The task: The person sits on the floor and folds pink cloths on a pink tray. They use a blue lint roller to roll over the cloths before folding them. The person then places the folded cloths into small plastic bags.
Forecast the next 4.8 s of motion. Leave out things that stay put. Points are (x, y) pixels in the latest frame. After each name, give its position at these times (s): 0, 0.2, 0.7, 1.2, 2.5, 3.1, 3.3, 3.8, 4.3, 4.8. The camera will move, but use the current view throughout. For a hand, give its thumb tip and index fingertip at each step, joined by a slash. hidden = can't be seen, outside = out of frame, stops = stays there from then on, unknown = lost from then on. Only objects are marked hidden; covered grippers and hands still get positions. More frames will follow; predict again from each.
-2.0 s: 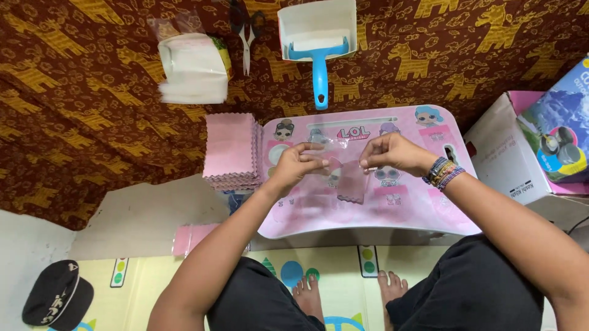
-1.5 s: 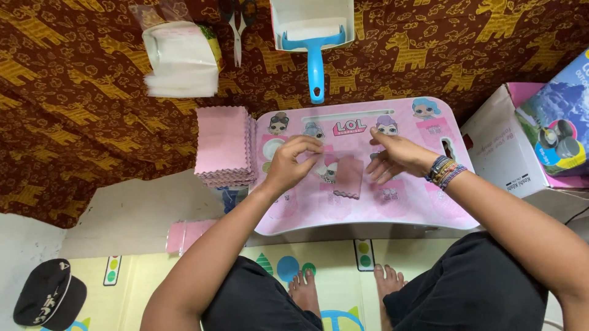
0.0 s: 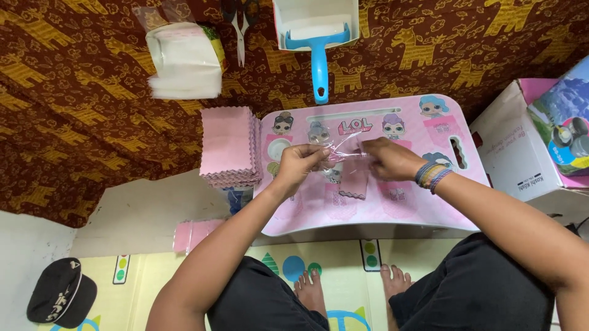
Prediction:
folded pink cloth: (354, 178) (353, 184) (370, 179) (397, 128) (375, 130) (375, 131) (373, 133) (374, 137) (372, 146) (368, 154)
small clear plastic bag: (339, 152) (334, 158) (335, 153) (336, 147) (339, 133) (340, 133) (342, 134) (346, 138) (350, 146) (352, 152)
left hand: (332, 151)/(330, 150) (331, 152)/(328, 149) (331, 152)/(329, 148) (331, 145)/(328, 142) (335, 131)/(341, 130) (333, 132)/(342, 128) (334, 133)/(341, 129) (333, 133)/(343, 129) (336, 135)/(346, 131) (336, 135)/(349, 128)
right hand: (374, 165)/(359, 152) (368, 183)/(349, 177) (383, 188)/(374, 174) (398, 131)/(400, 121) (375, 128)/(378, 119) (376, 129)/(381, 118) (378, 129)/(380, 123) (381, 134)/(383, 118) (375, 135)/(376, 125) (371, 138)/(369, 127)

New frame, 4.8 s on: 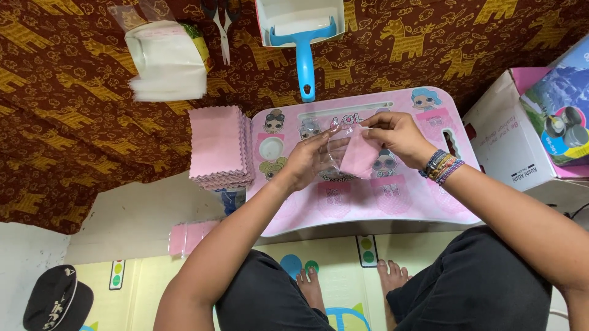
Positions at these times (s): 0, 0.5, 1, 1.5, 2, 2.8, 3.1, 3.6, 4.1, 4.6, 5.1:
folded pink cloth: (361, 153) (359, 157) (359, 160) (358, 158) (361, 152) (356, 144) (351, 133) (343, 147) (338, 154) (332, 152) (331, 150)
small clear plastic bag: (345, 150) (342, 152) (342, 154) (342, 155) (344, 149) (339, 149) (335, 139) (335, 147) (334, 153) (334, 150) (331, 148)
left hand: (328, 133)/(341, 126) (327, 133)/(341, 127) (323, 133)/(338, 128) (322, 133)/(337, 126) (323, 134)/(337, 129) (316, 137)/(333, 133) (311, 125)/(331, 122) (321, 143)/(325, 142) (332, 153)/(334, 147) (331, 149)/(331, 142) (329, 156)/(307, 131)
right hand: (363, 135)/(361, 124) (362, 137)/(360, 128) (362, 139)/(360, 130) (363, 138)/(368, 126) (362, 135)/(364, 119) (367, 150)/(368, 141) (362, 140)/(366, 125) (355, 151)/(359, 143) (349, 156)/(355, 152) (361, 125)/(351, 137) (355, 150)/(352, 147)

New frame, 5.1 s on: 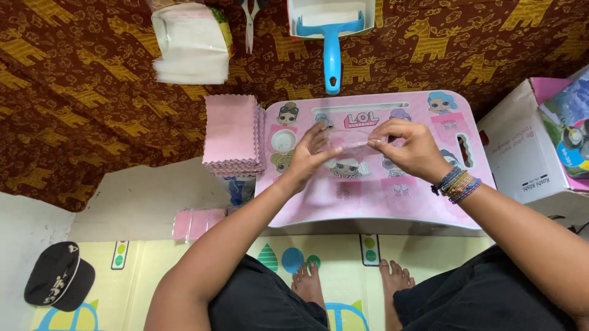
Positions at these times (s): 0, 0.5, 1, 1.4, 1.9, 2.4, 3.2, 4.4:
folded pink cloth: (348, 143) (356, 153) (351, 154) (354, 156) (358, 156) (356, 156) (359, 153) (358, 158)
small clear plastic bag: (348, 142) (356, 149) (351, 150) (354, 149) (358, 149) (356, 152) (358, 146) (358, 156)
left hand: (347, 149)/(324, 123) (347, 147)/(352, 141) (347, 147)/(348, 139) (341, 139)/(347, 140) (347, 141)/(350, 138) (347, 136)/(350, 136) (353, 152)/(349, 134) (345, 144)/(345, 138)

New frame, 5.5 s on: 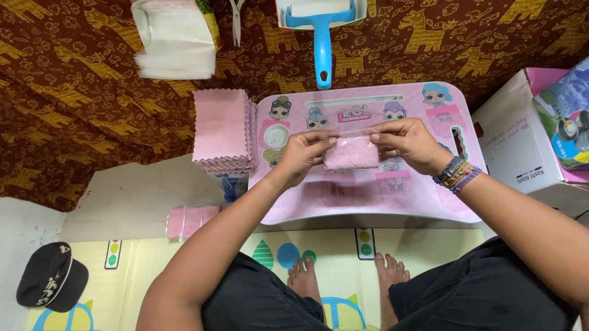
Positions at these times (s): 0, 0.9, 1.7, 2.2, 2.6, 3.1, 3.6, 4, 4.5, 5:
folded pink cloth: (352, 154) (355, 153) (354, 150) (353, 146) (362, 142) (358, 139) (360, 150) (341, 145) (183, 187) (170, 224)
small clear plastic bag: (352, 150) (355, 152) (354, 149) (353, 145) (362, 142) (358, 138) (360, 149) (341, 143) (183, 186) (170, 224)
left hand: (338, 140)/(339, 131) (331, 140)/(337, 131) (336, 146)/(332, 126) (342, 154)/(340, 140) (340, 154)/(353, 142) (341, 142)/(334, 124) (348, 148)/(345, 133) (322, 145)/(324, 140) (171, 198)/(166, 190) (162, 229)/(159, 226)
right hand: (370, 138)/(363, 129) (378, 138)/(370, 129) (372, 149)/(369, 137) (373, 148)/(369, 137) (381, 117)/(372, 136) (376, 128)/(377, 129) (370, 140)/(369, 132) (374, 137)/(370, 128) unknown

